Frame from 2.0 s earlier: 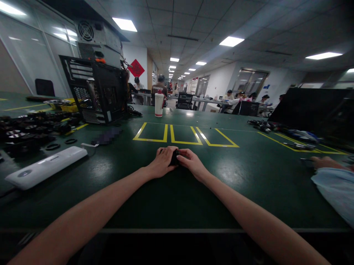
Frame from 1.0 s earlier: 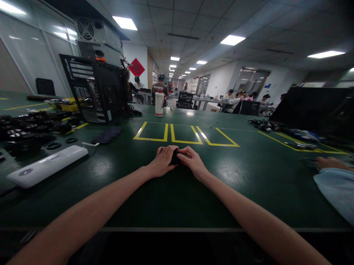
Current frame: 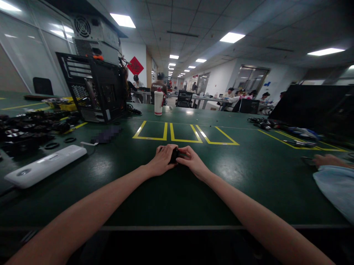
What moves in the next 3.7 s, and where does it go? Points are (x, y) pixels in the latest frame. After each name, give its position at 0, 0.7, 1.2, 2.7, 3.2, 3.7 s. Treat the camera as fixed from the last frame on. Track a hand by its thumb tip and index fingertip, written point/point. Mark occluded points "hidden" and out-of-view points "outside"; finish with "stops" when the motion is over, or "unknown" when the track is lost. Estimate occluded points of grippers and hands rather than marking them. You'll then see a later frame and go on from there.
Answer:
small black plastic part: (174, 155) (174, 155) (174, 155) (174, 155) (174, 154) (171, 148)
left hand: (176, 163)/(179, 149) (176, 163)/(179, 149) (176, 163)/(179, 149) (176, 163)/(179, 149) (176, 161)/(177, 146) (177, 155)/(172, 143)

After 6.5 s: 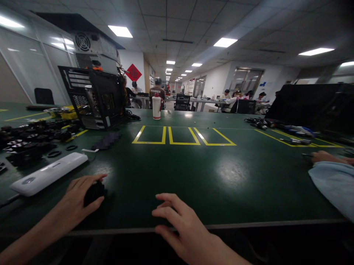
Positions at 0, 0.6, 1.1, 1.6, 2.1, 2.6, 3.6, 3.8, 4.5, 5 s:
right hand: (159, 231)/(153, 216) (178, 161)/(174, 157) (174, 152)/(172, 148) stops

